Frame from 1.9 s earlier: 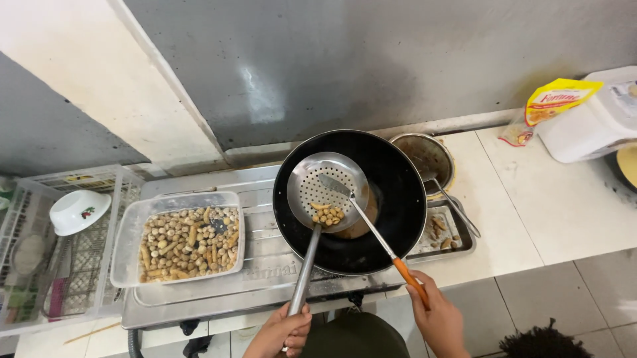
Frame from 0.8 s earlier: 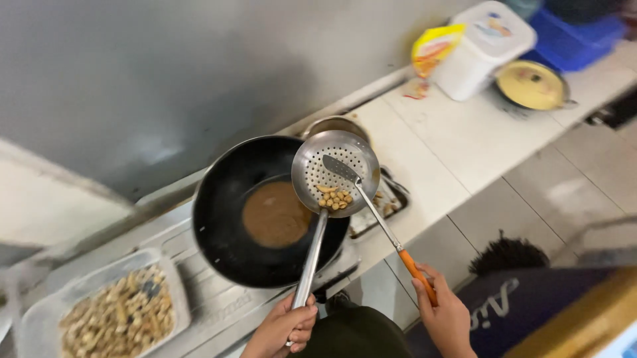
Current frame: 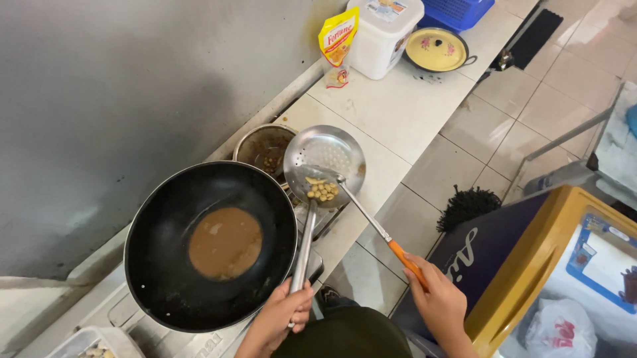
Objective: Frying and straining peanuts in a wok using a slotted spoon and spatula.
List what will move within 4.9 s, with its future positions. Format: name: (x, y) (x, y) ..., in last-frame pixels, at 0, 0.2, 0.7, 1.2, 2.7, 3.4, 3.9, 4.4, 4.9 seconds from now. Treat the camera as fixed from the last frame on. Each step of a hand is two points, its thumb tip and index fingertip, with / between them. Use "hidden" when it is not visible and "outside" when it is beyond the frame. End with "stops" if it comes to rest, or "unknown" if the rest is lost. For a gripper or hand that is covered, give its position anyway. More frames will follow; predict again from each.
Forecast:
round perforated metal strainer spoon: (321, 179) (308, 171) (295, 162) (288, 158) (138, 278) (203, 260) (201, 266) (194, 273) (194, 273)
metal spatula with orange handle: (366, 214) (363, 216) (364, 218) (369, 215) (235, 248) (270, 250) (268, 255) (251, 261) (251, 261)
small batch of golden fried peanuts: (321, 190) (309, 187) (315, 197) (315, 197) hidden hidden hidden hidden hidden
left hand: (311, 291)/(308, 288) (308, 280)/(305, 279) (299, 264)/(297, 273) (293, 261)/(292, 268) outside (240, 348)/(226, 356) (238, 353)/outside outside outside
right hand: (404, 269)/(408, 255) (402, 269)/(404, 254) (405, 267)/(407, 252) (410, 267)/(411, 252) (291, 280)/(279, 266) (310, 278)/(314, 263) (304, 286)/(309, 253) (253, 305)/(246, 278) outside

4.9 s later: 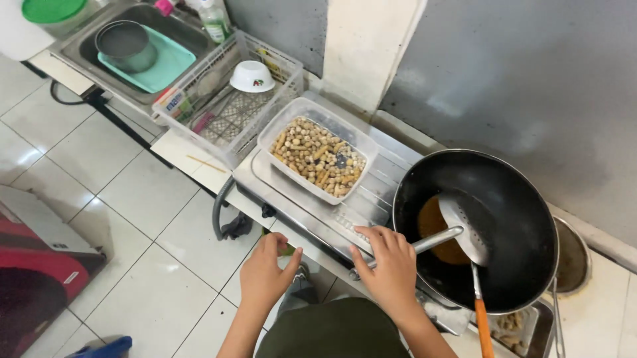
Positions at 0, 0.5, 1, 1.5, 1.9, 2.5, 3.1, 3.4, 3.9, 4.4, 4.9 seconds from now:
left hand: (300, 251)/(283, 241) (305, 198)/(298, 189) (314, 147)/(315, 131) (308, 154)/(313, 136) (312, 154)/(312, 143) (315, 141)/(319, 143) (317, 158)/(320, 143) (319, 152)/(319, 150) (310, 165)/(316, 141) (312, 154)/(315, 143) (314, 151)/(313, 144)
right hand: (352, 249)/(359, 229) (328, 191)/(327, 174) (319, 153)/(317, 134) (314, 153)/(319, 137) (322, 156)/(320, 142) (326, 129)/(323, 131) (321, 154)/(321, 138) (326, 147)/(327, 141) (316, 160)/(318, 135) (325, 155)/(322, 144) (318, 154)/(320, 142)

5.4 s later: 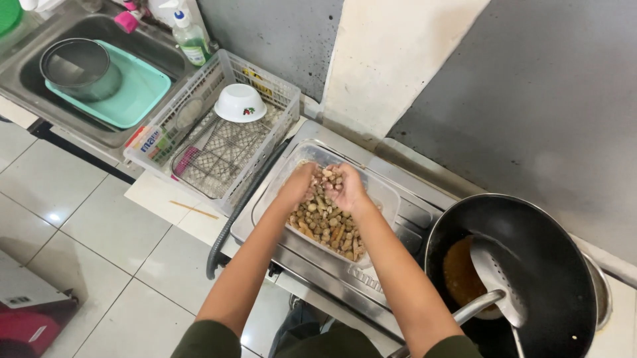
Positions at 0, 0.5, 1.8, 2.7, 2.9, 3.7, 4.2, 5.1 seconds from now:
round perforated metal strainer spoon: (497, 289) (497, 289) (497, 289) (497, 289) (497, 289) (497, 289) (497, 289) (479, 285)
handful of pale peanuts: (326, 179) (321, 182) (321, 190) (319, 180) (331, 183) (327, 189) (463, 217) (523, 271)
left hand: (313, 164)/(319, 175) (300, 162)/(306, 169) (306, 175)/(312, 173) (300, 160)/(312, 166) (322, 157)/(331, 174) (315, 173)/(332, 175) (471, 199)/(489, 210) (392, 337)/(374, 311)
right hand: (338, 167)/(331, 168) (344, 169)/(338, 178) (322, 169)/(316, 171) (351, 161)/(338, 156) (337, 172)/(319, 169) (335, 166)/(325, 177) (471, 195)/(463, 204) (548, 251)/(540, 272)

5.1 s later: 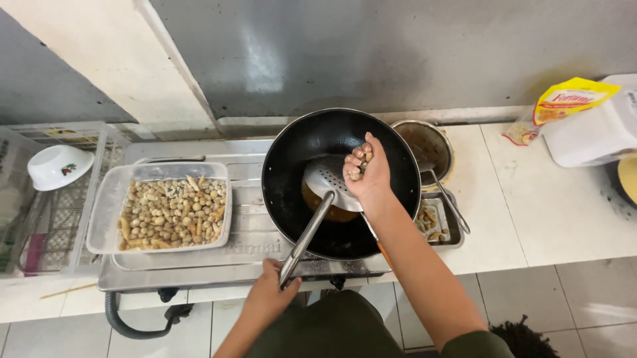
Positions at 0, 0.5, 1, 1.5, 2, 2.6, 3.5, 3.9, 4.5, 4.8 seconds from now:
round perforated metal strainer spoon: (329, 194) (319, 183) (291, 174) (304, 172) (305, 181) (310, 186) (307, 171) (313, 173) (332, 185) (331, 188)
metal spatula with orange handle: (373, 233) (373, 233) (373, 233) (373, 233) (373, 233) (373, 233) (376, 207) (423, 191) (417, 196) (411, 197)
handful of pale peanuts: (361, 161) (385, 141) (379, 114) hidden hidden (319, 182) (313, 167) (319, 170) (336, 178) (335, 181)
left hand: (298, 278)/(278, 268) (282, 261)/(280, 279) (261, 254)/(270, 274) (298, 263)/(288, 285) (312, 269)/(297, 287) (315, 270)/(300, 285) (307, 263)/(294, 278) (315, 263)/(304, 277) (326, 261)/(319, 275) (319, 265)/(323, 272)
right hand: (368, 134)/(371, 154) (390, 113)/(394, 135) (392, 76)/(387, 105) (315, 104)/(331, 121) (298, 151)/(310, 151) (309, 126)/(322, 122) (410, 266)/(417, 257) (456, 251)/(460, 247) (457, 255)/(459, 250) (457, 253)/(455, 253)

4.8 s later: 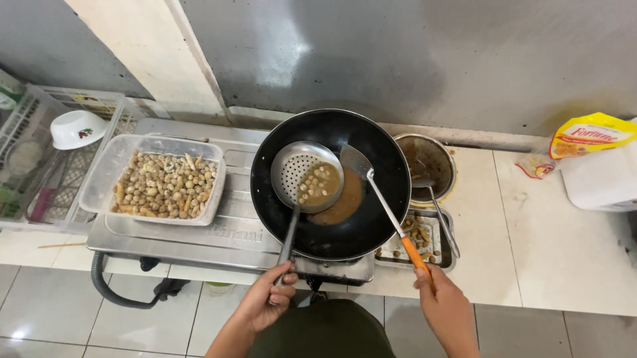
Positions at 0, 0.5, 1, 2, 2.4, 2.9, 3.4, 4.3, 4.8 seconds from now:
round perforated metal strainer spoon: (303, 189) (301, 199) (305, 209) (294, 208) stops
metal spatula with orange handle: (387, 210) (385, 212) (381, 219) (362, 234) (360, 233) (359, 227) (360, 226) (352, 229) (355, 229)
handful of pale peanuts: (315, 184) (316, 196) (322, 205) (307, 210) (305, 209) stops
left hand: (285, 262)/(288, 269) (292, 292)/(278, 257) (287, 250)/(278, 258) (238, 225)/(234, 246) (240, 225)/(237, 245) (241, 224)/(238, 245) (249, 228)/(236, 244) stops
right hand: (420, 272)/(420, 272) (417, 266)/(420, 262) (410, 273)/(416, 261) (395, 287)/(396, 277) (394, 287)/(397, 277) (393, 281)/(394, 272) (393, 277)/(393, 270) (389, 280)/(389, 272) (394, 283)/(393, 272)

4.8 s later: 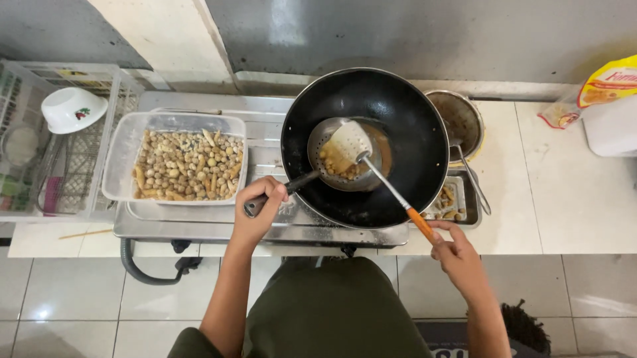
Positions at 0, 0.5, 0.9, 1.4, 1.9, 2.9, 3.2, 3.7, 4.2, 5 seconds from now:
round perforated metal strainer spoon: (328, 166) (327, 168) (328, 167) (328, 168) (327, 168) (327, 170) (327, 172) (336, 178) (337, 186) (333, 196)
metal spatula with orange handle: (387, 185) (388, 185) (378, 191) (385, 194) (383, 199) (406, 182) (407, 178) (412, 174) (410, 182) (385, 198)
handful of pale peanuts: (338, 163) (337, 166) (336, 166) (337, 165) (338, 166) (351, 155) (349, 156) (349, 162) (346, 174) (337, 188)
left hand: (283, 188)/(273, 204) (279, 187)/(267, 204) (276, 184)/(267, 199) (274, 183)/(267, 200) (275, 184)/(269, 203) (270, 188)/(264, 207) (272, 194)/(265, 215) (285, 210)/(276, 230) (285, 219)/(277, 238) (281, 235)/(272, 259)
right hand: (432, 236)/(428, 226) (430, 235)/(426, 226) (423, 239)/(421, 230) (427, 241)/(426, 231) (424, 252)/(424, 240) (434, 236)/(437, 225) (437, 235)/(441, 223) (444, 228)/(445, 219) (451, 233)/(450, 219) (437, 243)/(434, 229)

